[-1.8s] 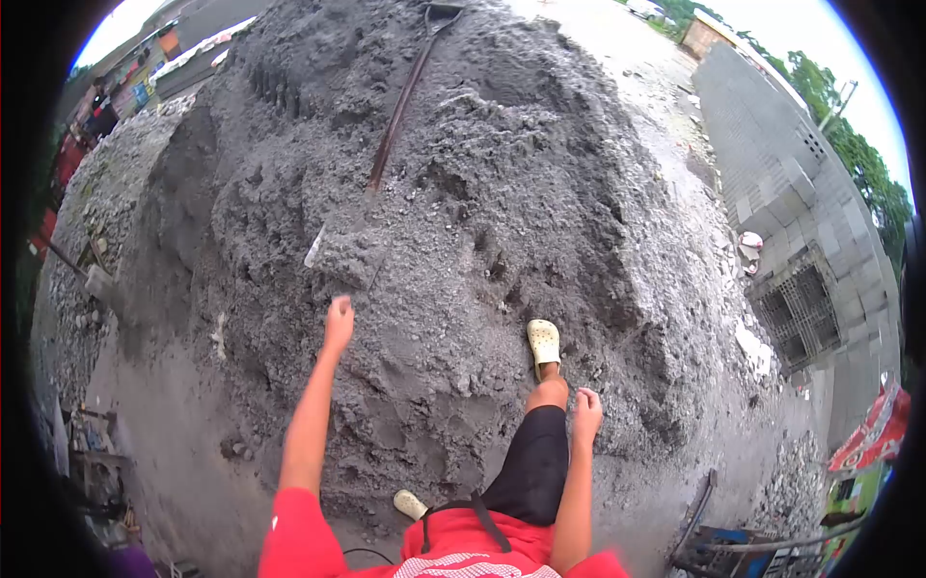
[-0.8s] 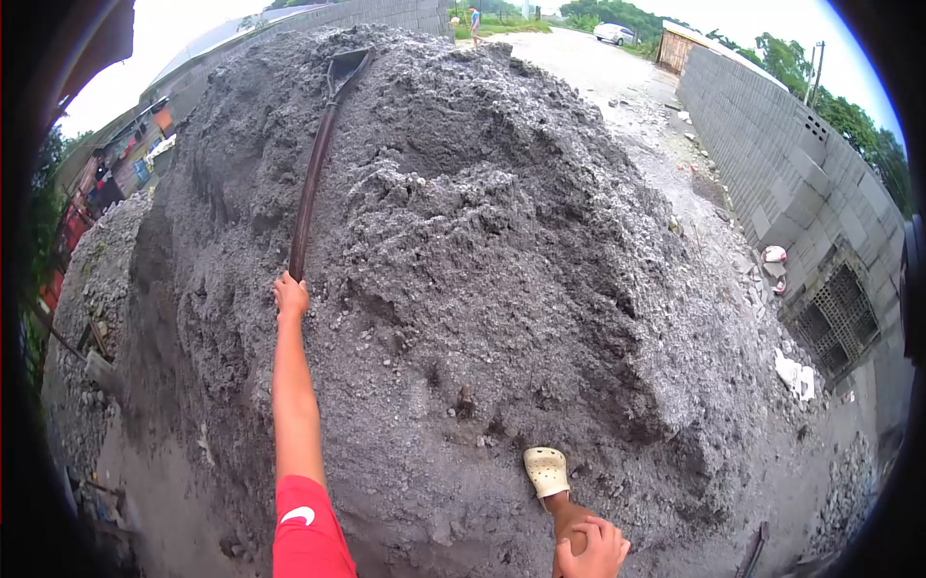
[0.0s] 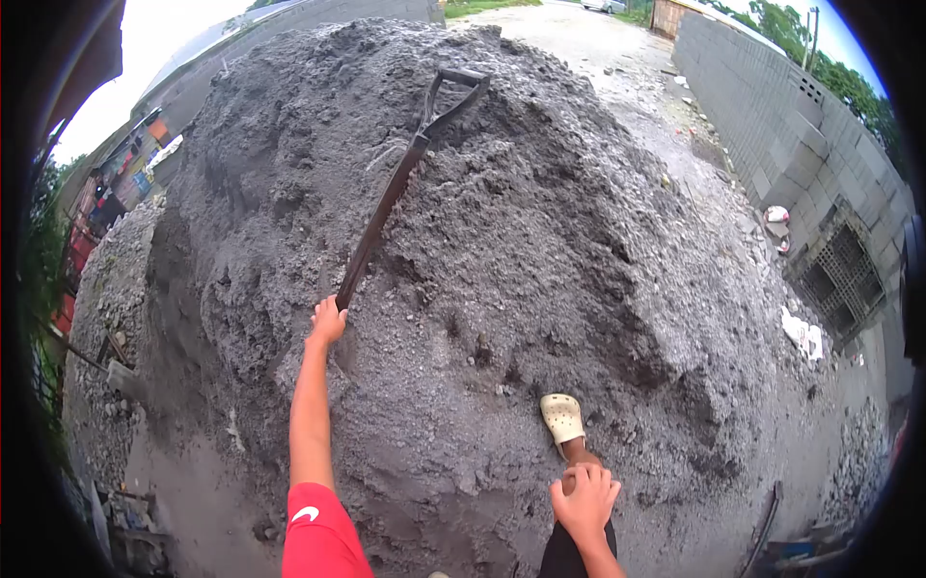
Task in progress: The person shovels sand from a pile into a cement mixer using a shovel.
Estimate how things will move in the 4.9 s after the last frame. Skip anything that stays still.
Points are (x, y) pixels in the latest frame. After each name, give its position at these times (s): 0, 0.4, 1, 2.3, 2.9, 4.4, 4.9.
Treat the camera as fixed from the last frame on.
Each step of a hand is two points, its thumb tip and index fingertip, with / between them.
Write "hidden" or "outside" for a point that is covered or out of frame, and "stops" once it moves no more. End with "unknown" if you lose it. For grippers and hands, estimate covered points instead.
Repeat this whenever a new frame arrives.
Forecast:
metal shovel with D-handle: (366, 249) (429, 349) (399, 367) outside outside outside outside
left hand: (345, 313)/(334, 295) (369, 375)/(367, 356) (355, 391)/(350, 370) outside outside outside outside
right hand: (560, 483)/(571, 476) (604, 460)/(605, 455) (622, 292)/(625, 292) outside outside outside outside

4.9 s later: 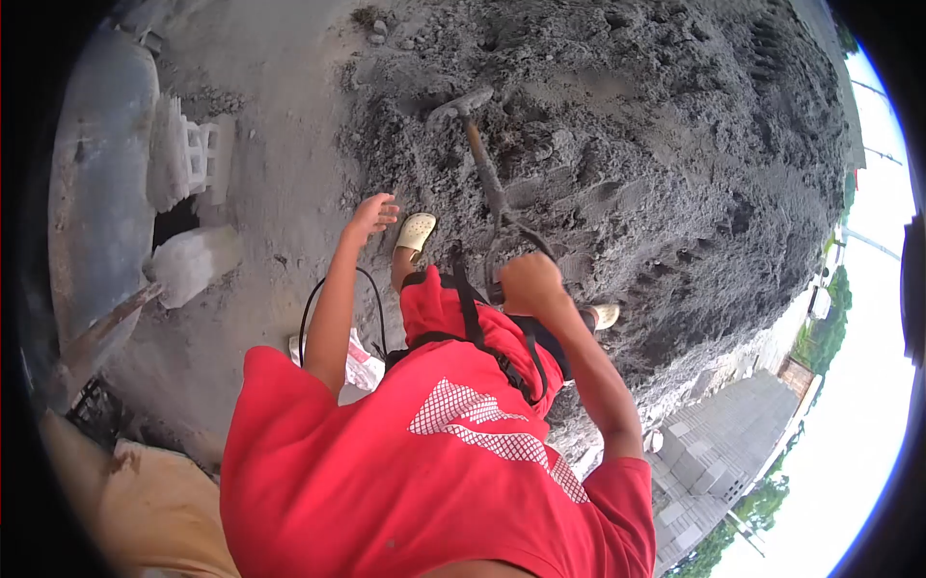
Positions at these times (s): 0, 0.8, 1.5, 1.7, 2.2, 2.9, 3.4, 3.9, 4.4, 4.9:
metal shovel with D-handle: (483, 166) (439, 229) (390, 288) (366, 308) (339, 286) hidden hidden (56, 237) (72, 200) (80, 192)
left hand: (387, 195)/(393, 200) (378, 224)/(388, 223) (400, 253)/(423, 267) (384, 284)/(393, 301) (372, 267)/(373, 272) unknown
right hand: (511, 296)/(515, 287) (484, 331)/(491, 308) (381, 398)/(392, 391) (351, 382)/(361, 382) (313, 377)/(322, 368) (165, 491)/(169, 487) (95, 393)/(76, 367) (174, 324)/(171, 299) (168, 270)/(175, 252) (177, 262)/(183, 254)

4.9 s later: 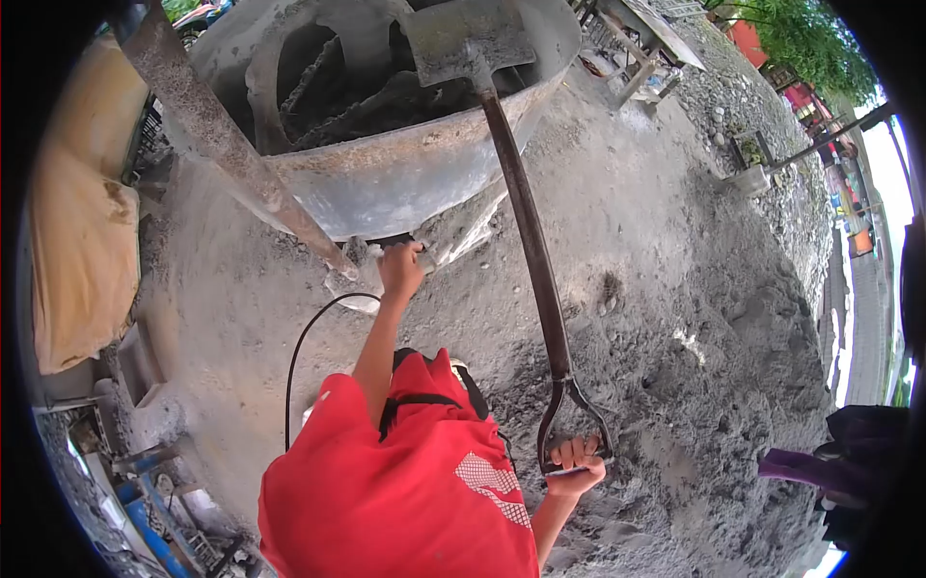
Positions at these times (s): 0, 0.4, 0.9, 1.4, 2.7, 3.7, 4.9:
metal shovel with D-handle: (527, 224) (523, 223) (518, 217) (519, 230) (564, 295) (585, 493) (598, 489)
left hand: (414, 264)/(418, 258) (452, 246)/(447, 240) (465, 192)/(458, 183) (414, 91)/(394, 80) (490, 144)/(495, 153) (606, 422)/(596, 433) (596, 442)/(590, 443)
right hand: (589, 458)/(591, 456) (578, 461)/(580, 459) (570, 458)/(570, 457) (570, 459)/(567, 457) (572, 463)/(573, 458) outside (599, 470)/(594, 459)

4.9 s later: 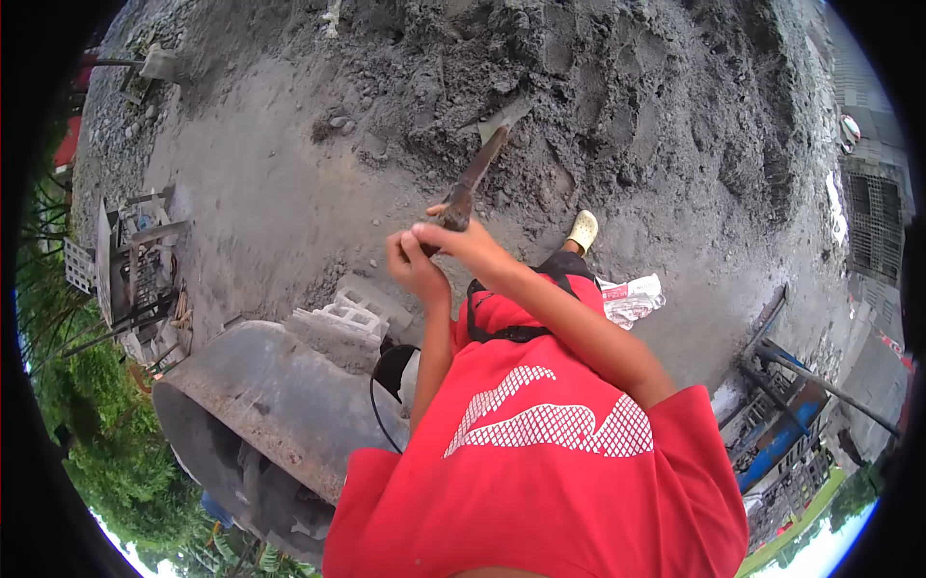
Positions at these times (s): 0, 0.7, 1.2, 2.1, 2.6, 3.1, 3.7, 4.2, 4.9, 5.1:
metal shovel with D-handle: (475, 173) (496, 187) (535, 219) (630, 125) (568, 109) (549, 92) (532, 66) (519, 81) (548, 120) (566, 132)
left hand: (401, 235)/(411, 232) (412, 281)/(425, 266) (480, 224)/(506, 215) (550, 124)/(567, 146) (518, 174)/(504, 148) (477, 164)/(469, 151) (479, 113)/(481, 103) (468, 131)/(474, 120) (518, 202)/(505, 203) (536, 188)/(533, 196)
right hand: (425, 231)/(422, 229) (474, 288)/(467, 278) (524, 292)/(516, 266) (619, 276)/(625, 243) (563, 240)/(558, 219) (533, 230)/(537, 212) (514, 167)/(518, 157) (482, 177)/(491, 166) (520, 231)/(527, 227) (547, 242)/(550, 234)

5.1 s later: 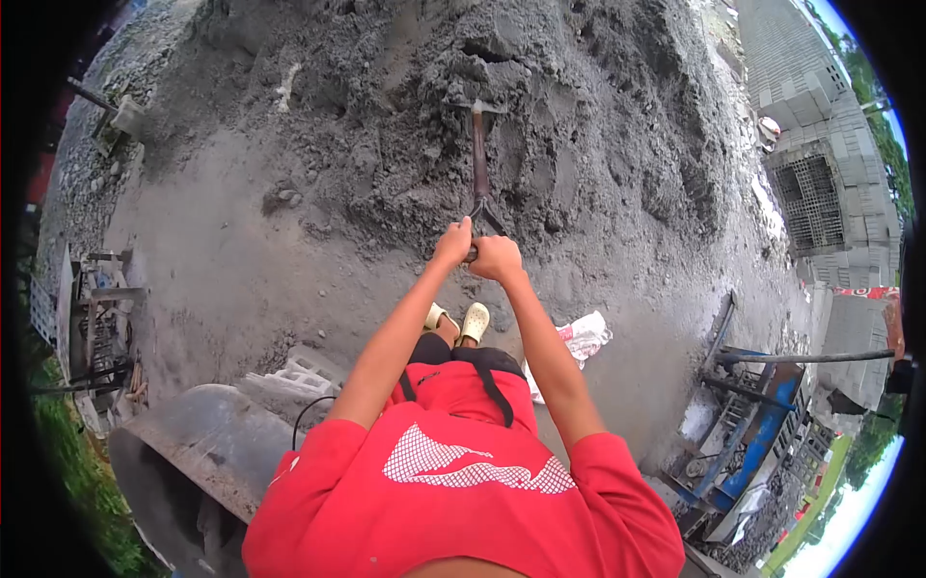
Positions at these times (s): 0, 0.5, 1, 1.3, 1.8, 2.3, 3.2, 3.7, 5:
metal shovel with D-handle: (480, 166) (499, 136) (547, 121) (546, 127) (547, 162) (523, 230) (173, 380) (211, 428) (567, 100)
left hand: (461, 219)/(460, 230) (505, 178)/(524, 190) (564, 163)/(578, 187) (524, 133)/(542, 146) (546, 168)/(543, 171) (524, 223)/(523, 226) (146, 409)/(151, 413) (194, 440)/(199, 442) (551, 107)/(551, 126)
right hand: (474, 262)/(477, 256) (529, 214)/(536, 184) (646, 196)/(637, 199) (652, 212)/(644, 219) (654, 258)/(653, 262) (670, 295)/(668, 303) (345, 193)/(349, 183) (306, 217)/(318, 215) (649, 136)/(645, 142)

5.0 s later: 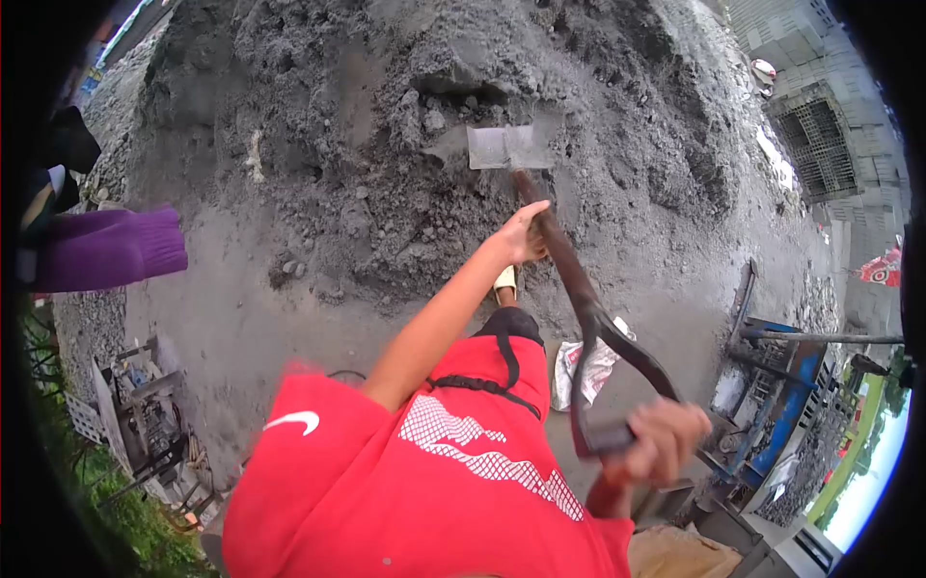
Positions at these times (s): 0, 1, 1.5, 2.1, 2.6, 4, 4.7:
metal shovel with D-handle: (557, 249) (444, 163) (458, 234) (485, 249) (517, 282) (579, 242) (501, 331)
left hand: (540, 207)/(543, 222) (422, 215)/(423, 211) (410, 286)/(403, 273) (364, 440)/(365, 439) (450, 379)/(455, 371) (569, 223)/(569, 226) (484, 306)/(486, 310)
right hand: (633, 424)/(631, 417) (443, 237)/(453, 240) (438, 300)/(450, 274) (467, 343)/(467, 331) (526, 380)/(525, 370) (671, 364)/(670, 368) (676, 367)/(676, 376)

